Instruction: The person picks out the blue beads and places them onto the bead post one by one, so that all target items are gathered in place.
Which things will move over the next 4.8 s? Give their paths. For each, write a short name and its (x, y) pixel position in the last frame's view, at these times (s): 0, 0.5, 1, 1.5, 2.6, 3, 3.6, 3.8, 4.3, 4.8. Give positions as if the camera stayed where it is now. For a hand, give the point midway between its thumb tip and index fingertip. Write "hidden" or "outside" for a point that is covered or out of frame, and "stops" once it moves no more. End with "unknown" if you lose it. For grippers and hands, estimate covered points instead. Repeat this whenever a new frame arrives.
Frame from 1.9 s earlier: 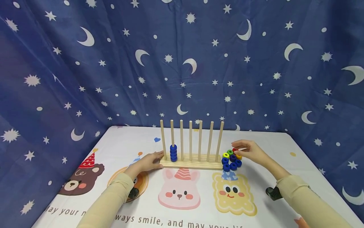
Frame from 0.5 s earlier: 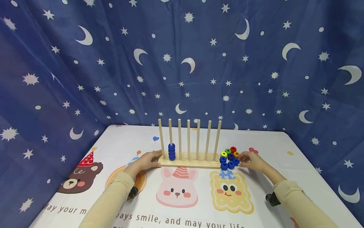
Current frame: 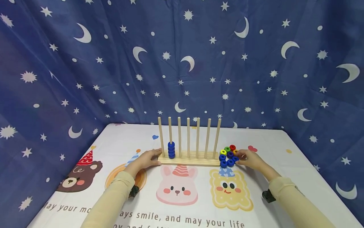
blue bead: (236, 159) (236, 159) (236, 159) (237, 159) (235, 155) (231, 156) (223, 157) (219, 157) (212, 156) (206, 155)
right hand: (234, 160) (234, 160) (235, 160) (236, 160) (234, 156) (229, 156) (222, 156) (218, 156) (211, 156) (205, 154)

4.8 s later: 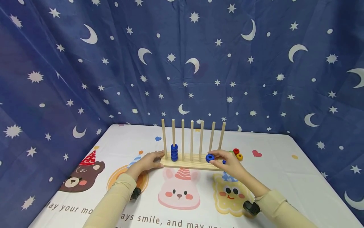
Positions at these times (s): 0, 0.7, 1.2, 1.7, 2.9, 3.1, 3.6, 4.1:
blue bead: (210, 158) (200, 150) (194, 145) (189, 139) (181, 119) (180, 116) (177, 114) (173, 116)
right hand: (209, 158) (199, 149) (194, 145) (188, 140) (181, 118) (179, 116) (176, 114) (173, 116)

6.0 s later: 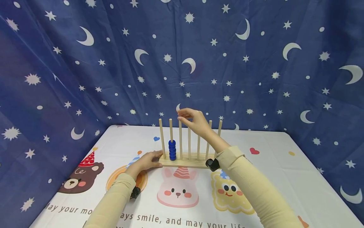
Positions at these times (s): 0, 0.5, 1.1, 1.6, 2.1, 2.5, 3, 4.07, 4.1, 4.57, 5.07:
right hand: (177, 115) (181, 119) (192, 126) (204, 134) (216, 141) (222, 149) (229, 160) (232, 163) (232, 163) stops

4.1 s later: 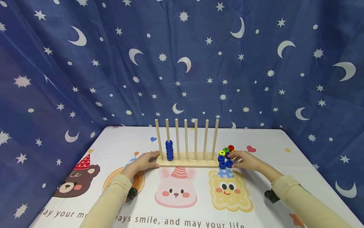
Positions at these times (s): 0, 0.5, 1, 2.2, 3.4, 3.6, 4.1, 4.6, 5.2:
blue bead: (229, 163) (229, 163) (229, 164) (230, 163) (221, 159) (218, 160) (211, 160) (205, 158) (196, 152)
right hand: (229, 162) (229, 164) (229, 165) (229, 164) (220, 159) (216, 161) (209, 160) (204, 157) (194, 152)

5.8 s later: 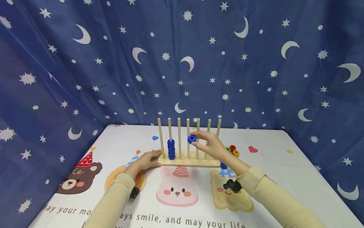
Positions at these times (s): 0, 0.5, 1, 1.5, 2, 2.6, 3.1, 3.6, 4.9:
blue bead: (192, 139) (185, 129) (178, 124) (172, 116) (169, 116) (170, 118) (171, 138) stops
right hand: (191, 139) (184, 129) (177, 123) (172, 116) (168, 116) (168, 118) (168, 117) (170, 114) (202, 134)

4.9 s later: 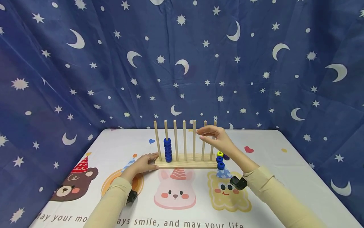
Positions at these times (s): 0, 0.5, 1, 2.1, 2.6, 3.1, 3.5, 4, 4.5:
right hand: (198, 135) (210, 146) (219, 154) (223, 164) (223, 164) (221, 166) stops

